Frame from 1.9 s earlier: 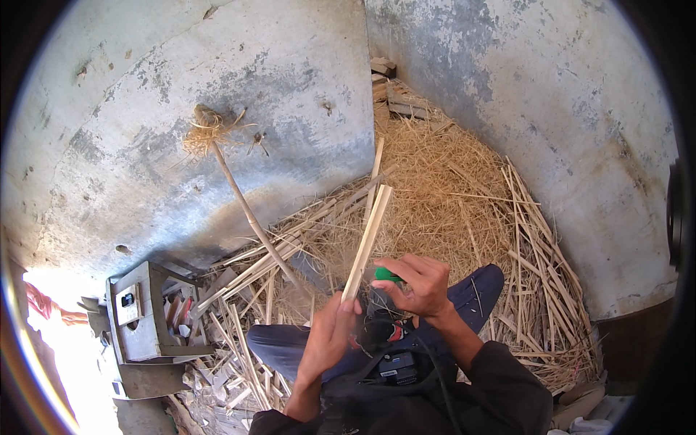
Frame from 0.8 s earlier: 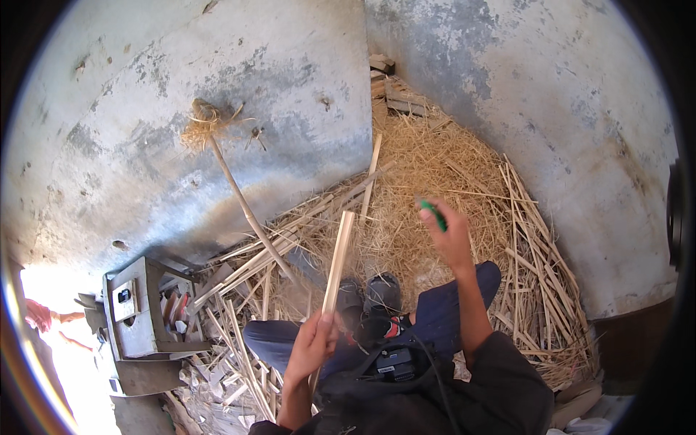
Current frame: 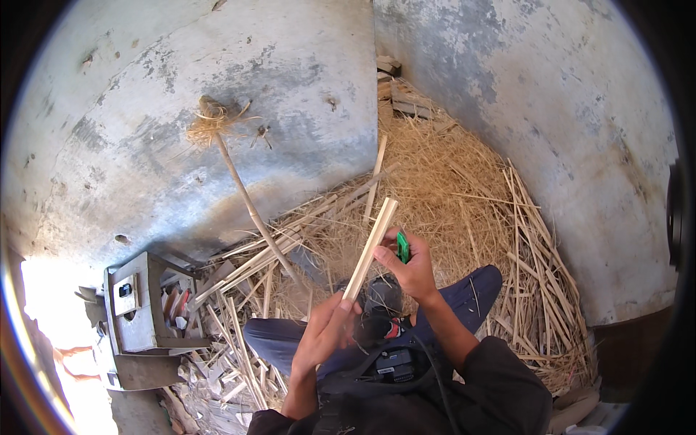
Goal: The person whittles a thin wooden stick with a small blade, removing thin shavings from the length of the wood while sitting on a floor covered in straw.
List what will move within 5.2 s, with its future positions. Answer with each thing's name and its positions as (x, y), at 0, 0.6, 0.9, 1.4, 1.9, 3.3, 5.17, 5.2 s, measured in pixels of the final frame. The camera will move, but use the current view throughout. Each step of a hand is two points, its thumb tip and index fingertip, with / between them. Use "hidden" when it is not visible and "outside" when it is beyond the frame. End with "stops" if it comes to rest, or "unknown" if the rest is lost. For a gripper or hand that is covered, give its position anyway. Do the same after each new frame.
thin pale wooden stick: (361, 270) (359, 260) (359, 256) (361, 257) (369, 279) (368, 268) (377, 312) (377, 311)
green-handled utility knife: (402, 246) (384, 264) (380, 273) (380, 273) (409, 245) (390, 267) (451, 201) (465, 197)
left hand: (346, 300)/(359, 312) (342, 294)/(355, 308) (340, 289)/(352, 307) (341, 294)/(350, 310) (350, 310)/(351, 324) (354, 302)/(358, 312) (353, 332)/(352, 338) (356, 337)/(354, 340)
right hand: (374, 249)/(374, 243) (375, 272)/(377, 254) (369, 285)/(372, 262) (371, 284)/(376, 260) (400, 245)/(404, 231) (378, 278)/(386, 260) (437, 200)/(440, 196) (445, 195)/(446, 193)

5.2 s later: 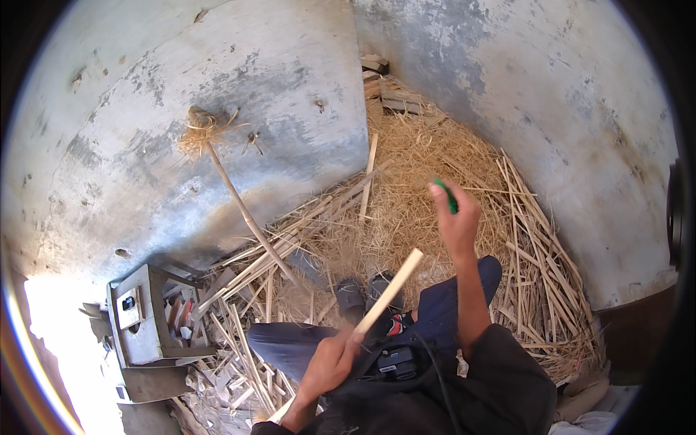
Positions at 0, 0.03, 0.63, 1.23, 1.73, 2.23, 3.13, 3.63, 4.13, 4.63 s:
thin pale wooden stick: (377, 309) (377, 307) (366, 275) (380, 250) (371, 211) (370, 205) (330, 233) (359, 209) (361, 215) (371, 245)
green-handled utility knife: (446, 195) (459, 190) (401, 237) (425, 206) (372, 270) (376, 262) (429, 202) (367, 275) (370, 267) (418, 198)
left hand: (354, 330)/(354, 335) (358, 334)/(356, 337) (358, 304)/(353, 307) (337, 307)/(344, 317) (337, 294)/(347, 300) (337, 290)/(343, 303) (312, 309)/(320, 329) (328, 291)/(340, 315) (329, 297)/(337, 324) (335, 317)/(339, 341)
right hand: (431, 194)/(434, 190) (439, 188)/(441, 187) (378, 238)/(368, 244) (414, 207)/(402, 207) (365, 281)/(369, 264) (367, 273)/(373, 254) (417, 200)/(417, 198) (356, 286)/(363, 267) (361, 279)/(367, 260) (404, 197)/(404, 191)

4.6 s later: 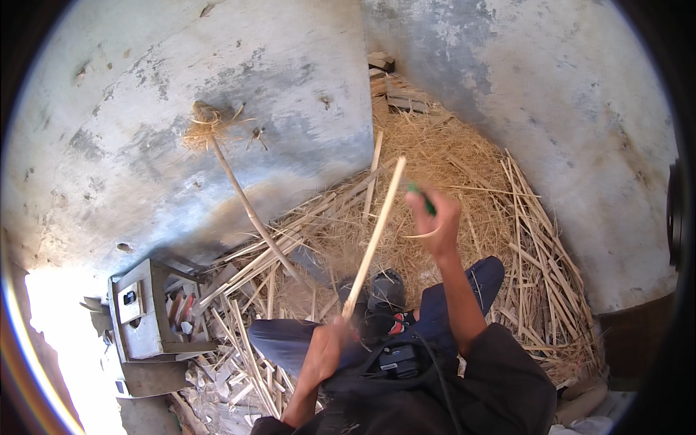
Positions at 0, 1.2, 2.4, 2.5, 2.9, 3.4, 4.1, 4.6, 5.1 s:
thin pale wooden stick: (373, 244) (371, 206) (348, 237) (346, 227) (368, 204) (364, 206) (367, 238) (362, 248) (366, 210)
green-handled utility knife: (421, 197) (373, 270) (456, 179) (438, 202) (377, 261) (378, 257) (401, 213) (451, 176) (373, 263)
left hand: (336, 315)/(340, 340) (333, 290)/(341, 313) (326, 313)/(336, 328) (321, 304)/(333, 319) (339, 293)/(348, 304) (336, 293)/(345, 317) (337, 314)/(342, 339) (336, 323)/(344, 343) (341, 293)/(345, 299)
right hand: (407, 196)/(407, 189) (365, 280)/(368, 259) (458, 185)/(450, 181) (435, 200)/(433, 195) (371, 270)/(374, 249) (372, 268)/(373, 244) (392, 224)/(396, 205) (444, 171)/(444, 170) (370, 272)/(375, 253)

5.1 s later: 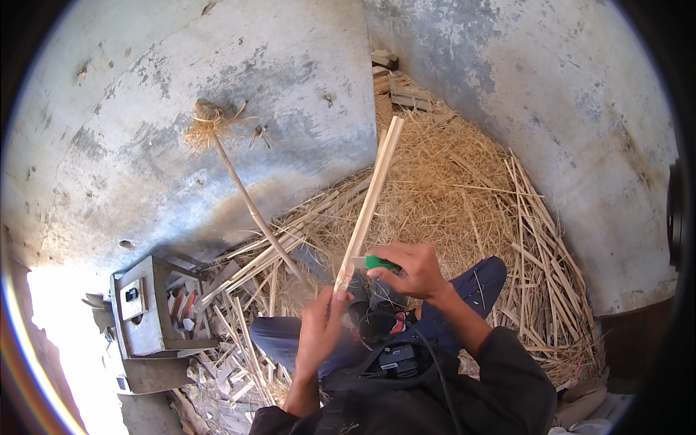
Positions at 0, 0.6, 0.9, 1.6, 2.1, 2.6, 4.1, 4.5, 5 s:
thin pale wooden stick: (368, 209) (366, 204) (371, 210) (361, 218) (374, 207) (364, 218) (368, 225) (367, 252) (369, 211)
green-handled utility knife: (374, 262) (373, 265) (386, 247) (385, 253) (372, 275) (370, 266) (387, 248) (446, 185) (373, 270)
left hand: (342, 293)/(346, 299) (342, 292)/(344, 299) (341, 297)/(343, 304) (339, 302)/(344, 321) (337, 291)/(348, 321) (330, 295)/(340, 323) (337, 302)/(343, 327) (332, 327)/(339, 339) (340, 298)/(345, 303)
right hand: (371, 271)/(376, 253) (365, 275)/(369, 253) (378, 254)/(385, 235) (377, 260)/(381, 242) (363, 287)/(368, 268) (362, 275)/(370, 258) (376, 257)/(383, 240) (440, 183)/(436, 184) (366, 281)/(371, 261)

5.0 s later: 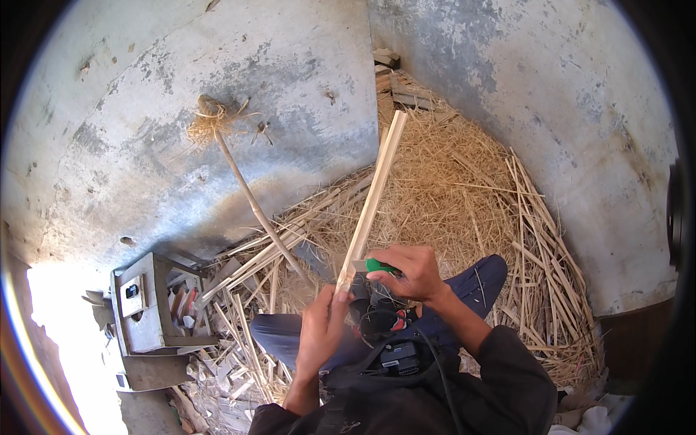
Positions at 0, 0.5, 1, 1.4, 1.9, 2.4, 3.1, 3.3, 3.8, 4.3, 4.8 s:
thin pale wooden stick: (371, 207) (368, 210) (364, 218) (360, 239) (371, 210) (380, 226) (377, 233) (381, 231) (380, 236) (378, 240) (362, 266)
green-handled utility knife: (375, 265) (378, 261) (382, 246) (451, 182) (388, 249) (417, 205) (437, 200) (418, 216) (416, 214) (421, 202) (469, 157)
left hand: (342, 294)/(347, 299) (342, 295)/(345, 305) (339, 303)/(341, 310) (334, 317)/(338, 328) (340, 290)/(348, 308) (339, 305)/(340, 322) (340, 312)/(343, 323) (340, 310)/(342, 323) (338, 312)/(342, 334) (337, 316)/(343, 338) (333, 332)/(336, 352)
right hand: (368, 277)/(373, 256) (371, 271)/(376, 251) (374, 255)/(379, 236) (447, 179)/(443, 180) (378, 258)/(384, 241) (409, 212)/(416, 199) (426, 205)/(429, 193) (406, 225)/(412, 207) (405, 222)/(412, 206) (408, 210)/(414, 196) (461, 154)/(461, 158)

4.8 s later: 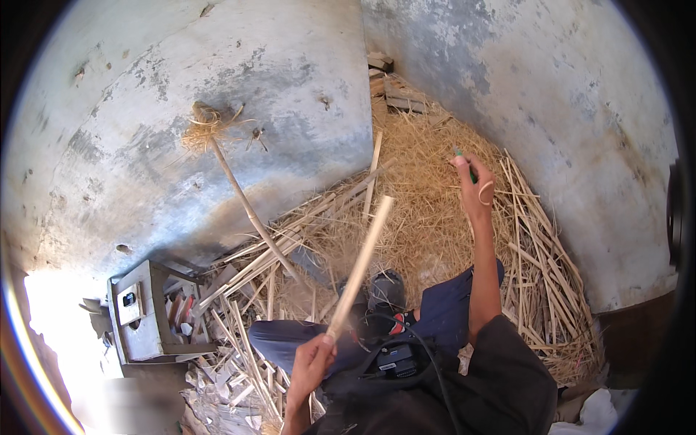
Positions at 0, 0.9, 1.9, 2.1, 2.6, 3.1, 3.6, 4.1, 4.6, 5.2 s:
thin pale wooden stick: (359, 272) (340, 219) (352, 202) (365, 194) (380, 195) (375, 195) (381, 223) (362, 208) (377, 197) (368, 203)
green-handled utility knife: (463, 161) (382, 237) (393, 231) (381, 259) (374, 270) (374, 266) (412, 215) (388, 247) (375, 271) (373, 271)
left hand: (331, 338)/(335, 357) (322, 297)/(332, 311) (322, 291)/(339, 287) (325, 291)/(337, 280) (339, 296)/(338, 276) (342, 297)/(338, 277) (347, 309)/(344, 293) (337, 305)/(333, 286) (346, 299)/(342, 279) (344, 305)/(338, 285)
right hand: (455, 157)/(455, 162) (383, 236)/(380, 236) (385, 242)/(384, 231) (373, 270)/(374, 249) (366, 284)/(368, 261) (365, 278)/(370, 255) (401, 218)/(405, 212) (377, 258)/(382, 240) (366, 284)/(372, 261) (365, 280)/(370, 259)

